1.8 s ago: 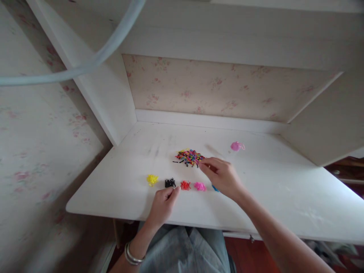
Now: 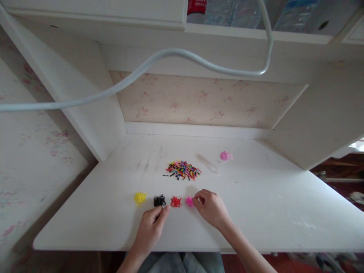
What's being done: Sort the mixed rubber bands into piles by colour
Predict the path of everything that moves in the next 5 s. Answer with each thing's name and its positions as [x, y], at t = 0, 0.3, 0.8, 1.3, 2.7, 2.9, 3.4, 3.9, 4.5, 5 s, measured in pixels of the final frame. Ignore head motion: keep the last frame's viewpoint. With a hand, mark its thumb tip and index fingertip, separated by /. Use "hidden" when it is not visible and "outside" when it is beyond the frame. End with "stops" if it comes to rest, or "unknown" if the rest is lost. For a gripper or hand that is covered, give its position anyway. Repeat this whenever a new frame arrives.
pink rubber band: hidden hidden hidden hidden hidden [178, 159] [175, 159] [175, 158] [183, 162] [181, 177]
left hand: [168, 208]/[160, 223] [169, 209]/[160, 224] [171, 209]/[161, 224] [172, 209]/[163, 224] [177, 163]/[178, 163] [177, 161]/[176, 163] [176, 158]/[176, 159] [177, 157]/[177, 157] [184, 160]/[183, 161] [179, 173]/[179, 173]
right hand: [197, 199]/[195, 203] [206, 195]/[203, 200] [221, 198]/[218, 199] [221, 198]/[218, 199] [220, 197]/[217, 199] [221, 197]/[217, 200] [221, 198]/[217, 199] [220, 198]/[217, 199] [210, 186]/[206, 187] [186, 181]/[182, 182]

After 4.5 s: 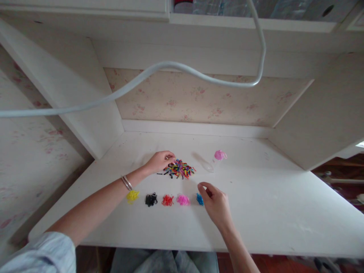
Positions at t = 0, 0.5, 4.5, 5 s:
pink rubber band: [175, 161] [170, 176] hidden hidden
black rubber band: [160, 174] hidden [158, 174] [143, 190]
left hand: [176, 159]/[175, 160] [168, 172]/[170, 171] [157, 174]/[158, 175] [141, 192]/[140, 194]
right hand: [200, 186]/[198, 187] [175, 180]/[172, 181] unknown

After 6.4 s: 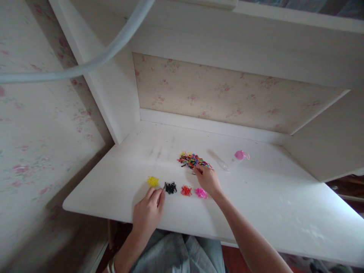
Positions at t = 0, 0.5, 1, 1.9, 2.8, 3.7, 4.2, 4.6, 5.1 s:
black rubber band: [194, 168] [172, 183] hidden hidden hidden hidden hidden hidden hidden
black rubber band: [194, 174] [194, 174] [194, 174] [195, 173] [169, 184] hidden hidden hidden hidden
left hand: [164, 194]/[163, 193] [163, 194]/[163, 193] [163, 194]/[163, 191] [195, 174]/[194, 176] [168, 184]/[168, 187] [160, 192]/[154, 203] stops
right hand: [196, 168]/[194, 172] [176, 182]/[175, 186] [191, 193]/[187, 195] [249, 201]/[245, 200] [244, 201]/[241, 200] [240, 199]/[238, 198] [224, 182]/[221, 183] [203, 170]/[204, 172] [207, 169]/[206, 172]

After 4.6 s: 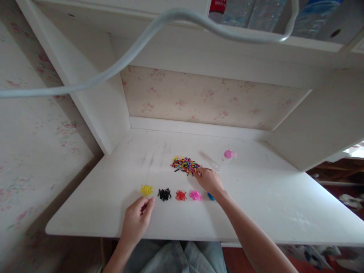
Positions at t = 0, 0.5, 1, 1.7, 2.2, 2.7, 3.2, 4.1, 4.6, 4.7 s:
yellow rubber band: hidden hidden [198, 170] [199, 167] [186, 171] [149, 189] [156, 190] hidden hidden hidden
left hand: [154, 201]/[148, 213] [154, 201]/[149, 213] [155, 202]/[149, 213] [155, 202]/[149, 213] [154, 201]/[150, 211] [139, 202]/[133, 217] [147, 199]/[144, 210] [194, 172]/[192, 172] [191, 168]/[191, 169] [188, 167]/[188, 168]
right hand: [196, 172]/[196, 175] [200, 171]/[199, 174] [198, 170]/[197, 173] [200, 167]/[198, 168] [188, 170]/[186, 172] [152, 188]/[152, 193] [196, 180]/[193, 182] [222, 186]/[217, 186] stops

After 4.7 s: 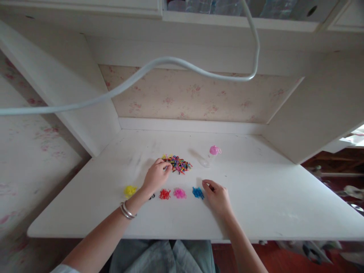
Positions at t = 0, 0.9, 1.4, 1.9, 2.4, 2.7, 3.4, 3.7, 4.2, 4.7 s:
yellow rubber band: [171, 168] [137, 188] hidden hidden hidden hidden hidden hidden hidden hidden
red rubber band: hidden hidden hidden hidden [184, 173] [186, 172] [165, 191] hidden hidden hidden
left hand: [171, 166]/[172, 166] [136, 187]/[138, 185] [136, 189]/[136, 194] [136, 189]/[136, 191] [136, 191]/[135, 194] [132, 191]/[135, 190] [136, 192]/[137, 192] [144, 188]/[145, 190] [158, 167]/[159, 167] [156, 162]/[155, 164]
right hand: [206, 183]/[202, 183] [204, 184]/[202, 184] [204, 183]/[202, 184] [199, 179]/[197, 180] [185, 174]/[185, 175] [186, 172]/[187, 176] [167, 191]/[168, 197] [171, 191]/[173, 199] [213, 191]/[211, 194] [211, 189]/[208, 192]

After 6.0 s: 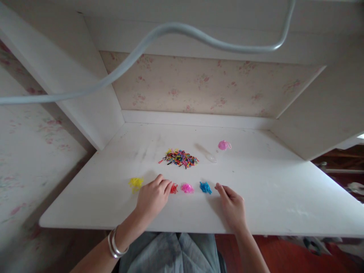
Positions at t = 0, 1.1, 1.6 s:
left hand: [172, 184]/[170, 187] [143, 195]/[134, 210] [143, 196]/[136, 210]
right hand: [218, 185]/[214, 188] [198, 176]/[196, 182] [159, 163]/[162, 165]

